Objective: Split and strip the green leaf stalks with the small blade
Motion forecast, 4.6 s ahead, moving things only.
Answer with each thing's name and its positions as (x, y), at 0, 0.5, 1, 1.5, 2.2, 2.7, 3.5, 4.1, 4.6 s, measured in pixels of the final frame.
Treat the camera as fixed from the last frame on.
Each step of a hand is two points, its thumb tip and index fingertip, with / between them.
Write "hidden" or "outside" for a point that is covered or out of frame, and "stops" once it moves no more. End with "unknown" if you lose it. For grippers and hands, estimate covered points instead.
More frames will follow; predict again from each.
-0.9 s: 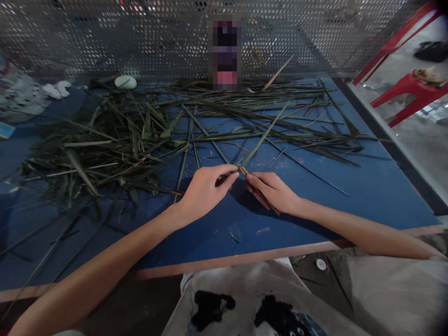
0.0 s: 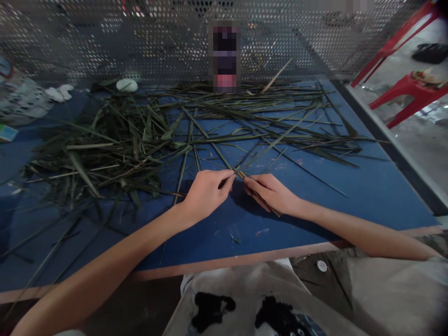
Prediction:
long green leaf stalk: (238, 174) (235, 172) (235, 173) (233, 172) (231, 174) (231, 176) (232, 172) stops
small slim craft knife: (258, 193) (265, 186) (261, 190) (263, 185) (260, 190) (259, 192) (263, 184) (263, 186) (261, 189)
left hand: (236, 177)/(234, 188) (238, 177)/(237, 187) (239, 175)/(241, 184) (233, 172)/(236, 181) (233, 172)/(235, 182) (233, 172)/(237, 180) (231, 172)/(230, 181) stops
right hand: (244, 179)/(250, 196) (252, 167)/(256, 186) (247, 175)/(254, 193) (252, 168)/(258, 185) (248, 177)/(256, 194) (245, 179)/(254, 196) (252, 166)/(258, 185) (251, 170)/(259, 188) (248, 175)/(256, 192)

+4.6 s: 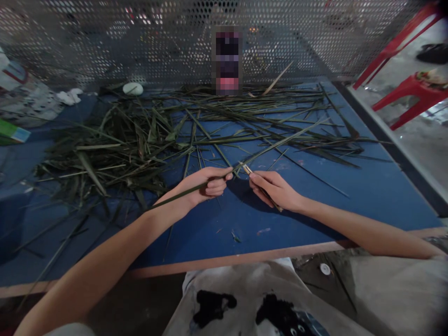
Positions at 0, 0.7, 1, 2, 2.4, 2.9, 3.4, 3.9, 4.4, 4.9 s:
long green leaf stalk: (232, 172) (235, 172) (220, 149) (244, 158) (244, 151) (250, 158) (247, 159) (248, 157) (252, 157) (257, 153)
small slim craft knife: (262, 189) (260, 193) (270, 185) (290, 243) stops
left hand: (231, 169)/(228, 181) (239, 169)/(235, 182) (224, 149)/(224, 163) (251, 165)/(244, 165) (240, 165)/(239, 165) (249, 171)/(247, 171) (251, 169)/(244, 160) (257, 164)/(254, 165) (251, 186)/(260, 153) (253, 178)/(257, 169)
right hand: (250, 175)/(258, 192) (246, 180)/(254, 195) (251, 170)/(262, 183) (246, 143)/(232, 147) (246, 151)/(234, 152) (251, 147)/(239, 151) (250, 154)/(239, 147) (248, 157)/(242, 153) (258, 148)/(251, 141) (266, 131)/(262, 128)

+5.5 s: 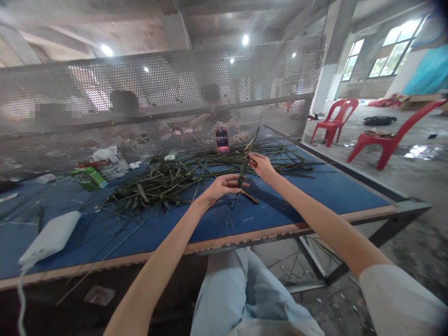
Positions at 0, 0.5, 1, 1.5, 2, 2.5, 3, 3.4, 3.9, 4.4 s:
long green leaf stalk: (244, 171) (244, 171) (241, 172) (233, 172) (229, 174) (229, 174) (230, 174) (221, 172) (221, 172) (226, 172)
small slim craft knife: (248, 196) (248, 196) (248, 196) (248, 196) (248, 196) (248, 196) (248, 196) (248, 193) (240, 180) (241, 182)
left hand: (242, 191)/(246, 179) (242, 196)/(248, 185) (240, 188)/(243, 185) (234, 173)/(235, 177) (231, 172)/(228, 176) (232, 172)/(229, 173) (230, 173)/(230, 175) (225, 170)/(225, 173) (223, 170)/(224, 173) (227, 172)/(228, 175)
right hand: (246, 153)/(246, 154) (247, 154)/(248, 153) (245, 155)/(244, 156) (236, 162)/(236, 166) (230, 171)/(234, 177) (231, 170)/(233, 175) (232, 168)/(232, 174) (235, 190)/(240, 189) (232, 168)/(236, 176) (231, 170)/(234, 179)

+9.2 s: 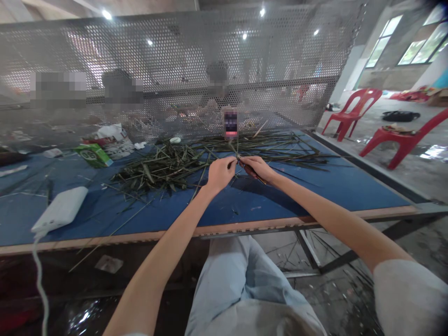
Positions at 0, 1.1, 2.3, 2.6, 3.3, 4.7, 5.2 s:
right hand: (241, 158)/(243, 167) (238, 157)/(241, 168) (240, 156)/(242, 166) (238, 157)/(241, 168) (240, 156)/(242, 167) (242, 153)/(237, 154) (243, 151)/(244, 158)

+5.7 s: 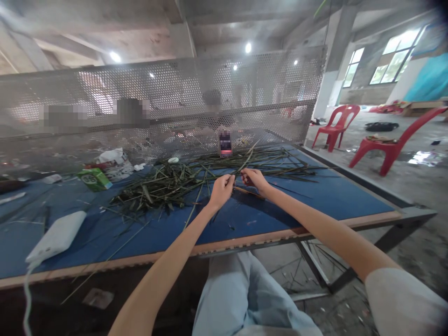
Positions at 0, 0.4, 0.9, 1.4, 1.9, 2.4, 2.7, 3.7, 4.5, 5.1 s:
long green leaf stalk: (237, 174) (237, 173) (242, 175) (236, 174) (236, 179) (246, 178) (241, 186) (234, 175) (233, 182) (233, 188)
left hand: (236, 175)/(233, 185) (235, 175)/(232, 186) (239, 180)/(236, 190) (234, 179)/(234, 187) (233, 182)/(232, 187) (236, 187)/(232, 192) (218, 208)/(216, 214) (232, 179)/(231, 188) (239, 182)/(240, 185) (238, 186)/(242, 183)
right hand: (241, 170)/(241, 176) (240, 171)/(244, 171) (245, 164)/(244, 163) (239, 167)/(245, 164) (233, 179)/(237, 187) unknown

